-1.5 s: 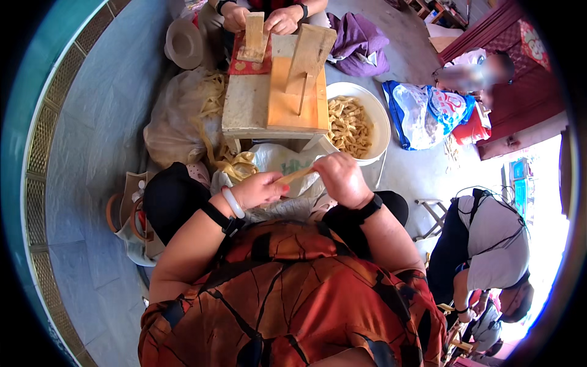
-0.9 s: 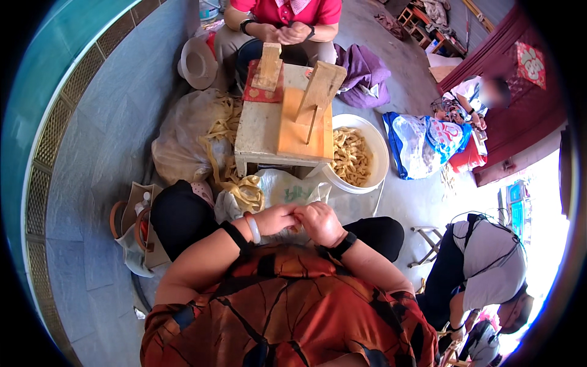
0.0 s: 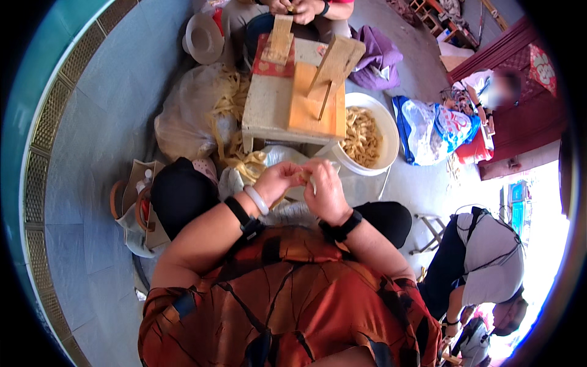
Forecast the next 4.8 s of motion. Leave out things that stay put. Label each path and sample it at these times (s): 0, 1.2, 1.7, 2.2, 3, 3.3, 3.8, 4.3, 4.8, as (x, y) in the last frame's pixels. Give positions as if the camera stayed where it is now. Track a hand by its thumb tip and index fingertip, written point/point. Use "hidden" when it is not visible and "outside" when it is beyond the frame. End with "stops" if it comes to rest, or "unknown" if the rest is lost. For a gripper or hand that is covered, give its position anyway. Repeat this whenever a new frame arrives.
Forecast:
long yellow tofu skin strip: (305, 176) (300, 189) (316, 154) (302, 130) hidden hidden hidden (306, 178) (306, 181)
left hand: (302, 176)/(304, 172) (300, 167)/(301, 164) (307, 148)/(301, 152) (296, 127)/(289, 131) (310, 176)/(301, 182) (306, 180)/(317, 174) (320, 192)/(326, 179) (307, 182)/(307, 180) (302, 178)/(306, 174)
right hand: (312, 179)/(307, 167) (314, 191)/(317, 186) (337, 158)/(338, 153) (361, 133)/(361, 131) (338, 169)/(336, 164) (302, 201)/(298, 191) (317, 174)/(313, 175) (316, 180)/(314, 169) (314, 183)/(312, 179)

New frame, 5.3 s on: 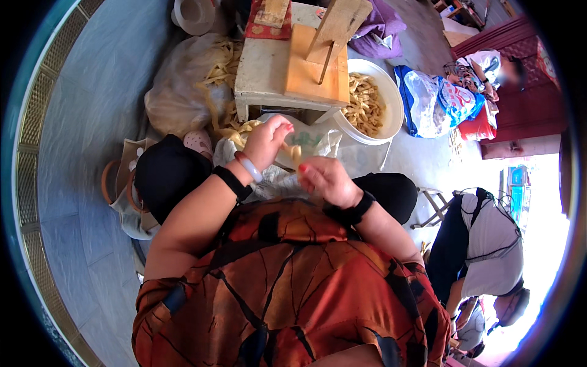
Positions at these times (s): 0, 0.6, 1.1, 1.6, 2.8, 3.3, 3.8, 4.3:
long yellow tofu skin strip: (293, 153) (300, 158) (321, 80) (301, 139) hidden hidden hidden hidden
left hand: (290, 126)/(289, 128) (299, 131)/(297, 128) (312, 75)/(306, 77) (292, 131)/(294, 140) (301, 153)/(304, 148) (317, 155)/(327, 133) (323, 195)/(316, 194) (309, 183)/(311, 168)
right hand: (302, 172)/(301, 177) (316, 168)/(322, 165) (343, 84)/(344, 80) (391, 120)/(389, 117) (359, 113)/(353, 107) (359, 128)/(357, 122) (313, 189)/(316, 183) (318, 175)/(318, 169)

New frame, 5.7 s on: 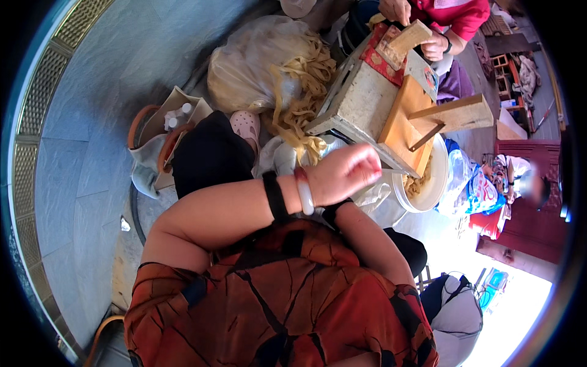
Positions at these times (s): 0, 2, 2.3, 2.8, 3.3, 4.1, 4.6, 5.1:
long yellow tofu skin strip: hidden hidden (355, 220) (375, 203) (372, 188) (369, 203) (389, 183) (404, 129)
left hand: (376, 175)/(375, 171) (358, 200)/(370, 202) (357, 213)/(358, 215) (367, 200)/(380, 194) (371, 190)/(372, 187) (377, 178)/(374, 176) (377, 181)/(372, 173) (402, 129)/(389, 129)
right hand: (310, 176)/(306, 164) (365, 213)/(371, 210) (367, 210)/(373, 208) (380, 196)/(378, 189) (371, 199)/(376, 195) (374, 208)/(381, 203) (405, 197)/(409, 192) (435, 152)/(437, 146)

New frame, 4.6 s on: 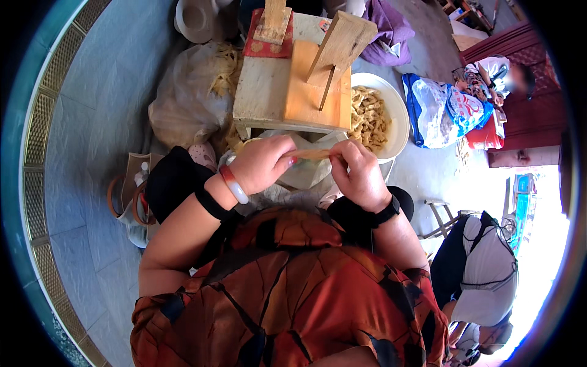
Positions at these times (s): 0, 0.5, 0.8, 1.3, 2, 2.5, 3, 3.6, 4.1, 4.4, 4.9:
long yellow tofu skin strip: (310, 154) (310, 95) (311, 122) (312, 172) (307, 173) (305, 161) (297, 164) (296, 172) (295, 176) (312, 151) (307, 109)
left hand: (298, 158)/(292, 152) (306, 95)/(295, 102) (313, 159)/(308, 160) (297, 178)/(291, 178) (307, 183)/(310, 174) (302, 164)/(303, 161) (296, 165)/(301, 160) (294, 153)/(297, 156) (294, 151)/(292, 149) (298, 149)/(294, 151) (304, 113)/(296, 115)
right hand: (335, 160)/(335, 154) (360, 98)/(360, 91) (321, 166)/(321, 155) (337, 169)/(334, 166) (315, 164)/(314, 165) (313, 165)/(311, 154) (307, 170)/(308, 160) (308, 180)/(314, 190) (315, 189)/(319, 183) (336, 158)/(338, 152) (359, 109)/(360, 98)

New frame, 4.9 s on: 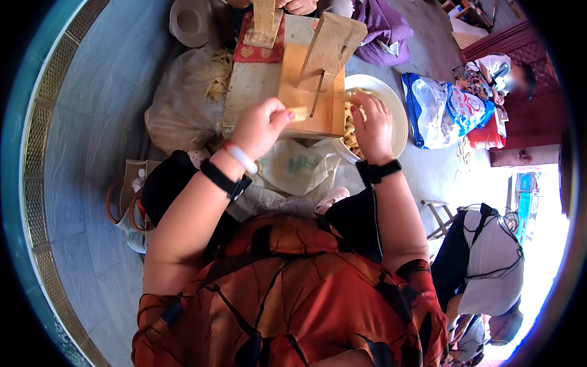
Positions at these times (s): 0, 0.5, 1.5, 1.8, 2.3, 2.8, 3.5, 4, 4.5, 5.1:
long yellow tofu skin strip: (298, 114) (308, 174) hidden hidden hidden hidden (306, 153) (306, 130) (299, 187) (305, 195)
left hand: (295, 119)/(287, 121) (290, 178)/(292, 183) (303, 195)/(310, 181) (303, 180)/(305, 170) (301, 184)/(305, 176) (290, 162)/(290, 163) (290, 154)/(287, 148) (299, 128)/(293, 128) (296, 193)/(294, 184) (300, 205)/(312, 197)
right hand: (352, 113)/(353, 100) (331, 174)/(329, 168) (312, 176)/(309, 176) (311, 184)/(310, 170) (305, 186)/(305, 182) (302, 196)/(304, 200) (329, 159)/(329, 153) (353, 117)/(355, 106) (323, 191)/(321, 187) (310, 215)/(310, 212)

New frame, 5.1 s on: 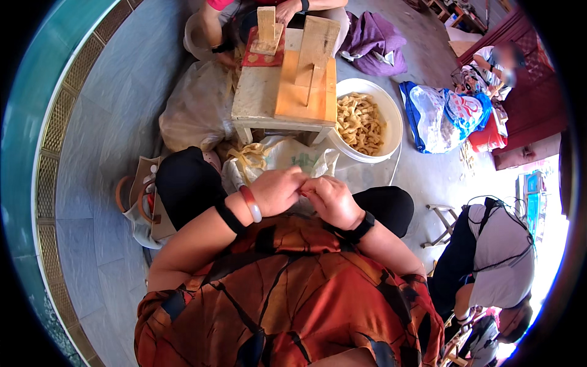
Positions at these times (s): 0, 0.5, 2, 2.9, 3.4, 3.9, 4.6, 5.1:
long yellow tofu skin strip: (304, 181) (308, 188) (294, 172) (301, 156) (293, 105) (308, 181) (313, 192) hidden
left hand: (298, 187)/(310, 180) (303, 188)/(309, 175) (288, 163)/(294, 167) (290, 154)/(287, 158) (290, 109)/(284, 109) (299, 178)/(320, 153) (319, 202)/(318, 195) (308, 191)/(307, 186)
right hand: (307, 194)/(307, 190) (311, 171)/(308, 172) (295, 178)/(303, 182) (322, 159)/(321, 151) (337, 114)/(334, 107) (314, 180)/(308, 171) (330, 189)/(325, 199) (306, 192)/(303, 184)

